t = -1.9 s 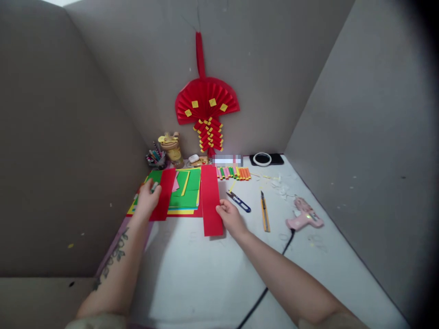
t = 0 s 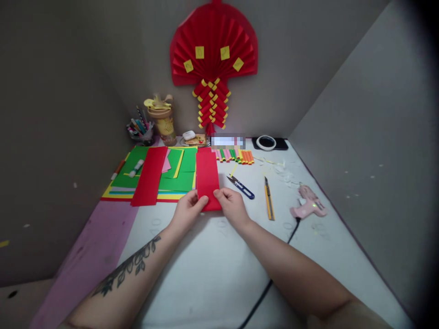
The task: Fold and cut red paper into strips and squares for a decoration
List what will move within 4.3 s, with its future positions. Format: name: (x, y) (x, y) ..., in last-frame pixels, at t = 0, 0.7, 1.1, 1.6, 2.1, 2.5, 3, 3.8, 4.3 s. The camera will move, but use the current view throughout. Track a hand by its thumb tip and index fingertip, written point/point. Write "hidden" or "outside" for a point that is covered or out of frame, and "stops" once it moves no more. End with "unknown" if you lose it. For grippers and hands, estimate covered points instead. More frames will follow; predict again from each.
red paper strip: (209, 181) (209, 183) (201, 180) (203, 181) (199, 180) (201, 181) (202, 181) (202, 180) (212, 191)
orange paper tube with yellow ends: hidden hidden hidden (252, 155) (219, 196) (218, 198) (217, 199) (216, 198) (252, 156)
left hand: (208, 197)/(206, 200) (210, 199)/(207, 199) (207, 195)/(207, 193) (205, 194)/(206, 193) (203, 194)/(205, 190) (205, 196)/(207, 193) (205, 196)/(206, 194) (204, 196)/(205, 194) (207, 205)/(204, 211)
right hand: (215, 191)/(221, 203) (215, 192)/(218, 199) (227, 181)/(225, 171) (253, 164)/(248, 144) (224, 210)/(218, 175) (220, 213)/(218, 178) (218, 214)/(218, 180) (218, 213)/(218, 183) (253, 165)/(251, 145)

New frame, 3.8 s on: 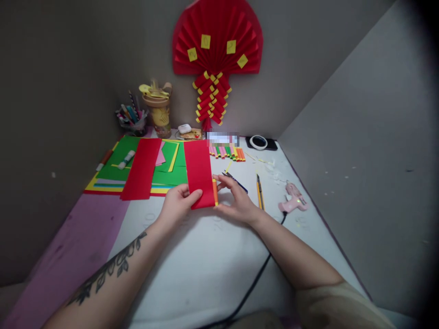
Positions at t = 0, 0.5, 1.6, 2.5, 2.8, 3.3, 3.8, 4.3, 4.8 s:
red paper strip: (200, 175) (209, 185) (202, 176) (200, 178) (197, 177) (202, 168) stops
orange paper tube with yellow ends: (215, 192) (245, 154) hidden hidden hidden hidden hidden hidden hidden
left hand: (203, 191)/(202, 189) (204, 200)/(201, 205) (206, 193)/(203, 194) (200, 193)/(202, 191) (197, 191)/(200, 189) (209, 199)/(207, 196) (207, 199)/(201, 193) (203, 198)/(200, 195) (204, 198)/(200, 199)
right hand: (216, 207)/(219, 177) (246, 162)/(245, 143) (211, 187)/(215, 194) (204, 199)/(202, 201) (203, 200)/(206, 207) (210, 194)/(211, 202) (209, 196)/(212, 204) (208, 195)/(212, 201) (204, 198)/(204, 198)

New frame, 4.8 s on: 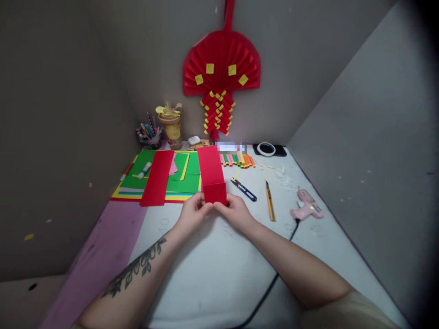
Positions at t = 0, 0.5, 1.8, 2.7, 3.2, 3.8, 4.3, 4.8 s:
red paper strip: (213, 175) (212, 177) (215, 189) (213, 190) (197, 186) stops
left hand: (214, 204)/(210, 204) (208, 203)/(206, 203) (210, 201)/(214, 203) (210, 201)/(209, 205) (204, 194)/(200, 196) (198, 191)/(195, 194) (200, 194)/(195, 197) (203, 195)/(199, 196)
right hand: (214, 203)/(214, 204) (226, 189)/(227, 190) (221, 198)/(225, 202) (220, 199)/(226, 204) (215, 201)/(224, 207) (214, 215)/(229, 218) (218, 200)/(221, 206) (221, 200)/(219, 202)

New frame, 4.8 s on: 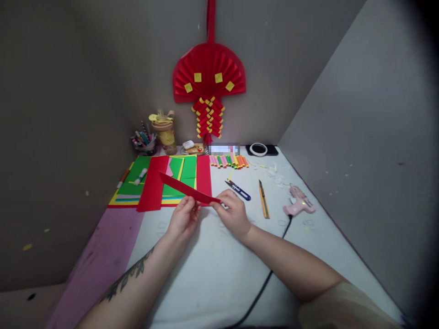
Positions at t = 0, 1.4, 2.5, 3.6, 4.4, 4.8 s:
red paper strip: (189, 190) (205, 208) (197, 211) (178, 184) (187, 189) (202, 205)
yellow utility knife: (263, 200) (263, 200) (263, 200) (263, 200) (264, 198) (220, 202)
left hand: (197, 197)/(194, 199) (202, 212)/(207, 210) (185, 203)/(186, 208) (191, 200)/(189, 197) (188, 202)/(187, 199) (198, 222)/(196, 198)
right hand: (214, 201)/(212, 203) (210, 210)/(207, 211) (211, 211)/(210, 214) (219, 199)/(220, 192) (264, 198)/(263, 188) (231, 205)/(225, 202)

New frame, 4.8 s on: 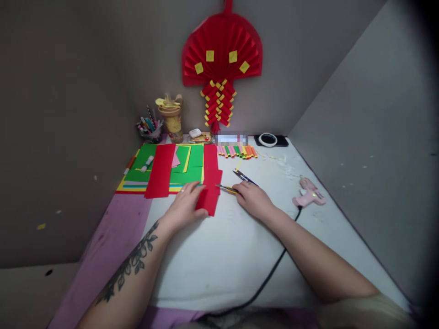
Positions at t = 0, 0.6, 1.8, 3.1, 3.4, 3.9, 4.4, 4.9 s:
yellow utility knife: (230, 190) (233, 201) (233, 205) (232, 208) (230, 208) (224, 209) (210, 220) (266, 179)
left hand: (206, 209)/(204, 186) (213, 203)/(211, 190) (207, 198)/(219, 196) (209, 197)/(219, 197) (209, 196)/(219, 196) (209, 197)/(219, 196) (209, 197)/(218, 196) (199, 191)/(199, 191)
right hand: (239, 194)/(232, 190) (240, 202)/(231, 200) (241, 207)/(231, 205) (239, 210)/(229, 208) (236, 210)/(227, 209) (230, 213)/(222, 210) (223, 218)/(214, 217) (264, 182)/(261, 173)

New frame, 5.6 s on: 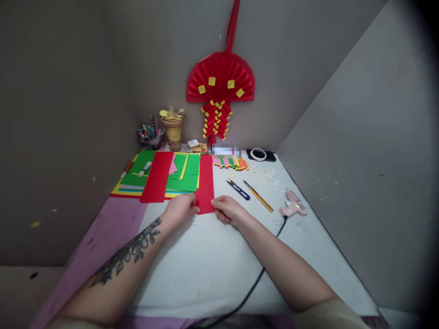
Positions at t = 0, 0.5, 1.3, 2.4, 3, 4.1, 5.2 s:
red paper strip: (205, 196) (212, 188) (218, 192) (215, 195) (217, 203) (220, 202) (216, 202)
left hand: (198, 209)/(194, 209) (206, 198)/(205, 202) (206, 204)/(207, 204) (209, 203)/(205, 210) (210, 206)/(208, 210) (210, 205)/(210, 202) (208, 214)/(203, 222)
right hand: (210, 201)/(215, 210) (222, 203)/(226, 210) (224, 203)/(221, 203) (221, 204)/(223, 210) (221, 205)/(222, 207) (225, 203)/(221, 200) (222, 202)/(217, 205)

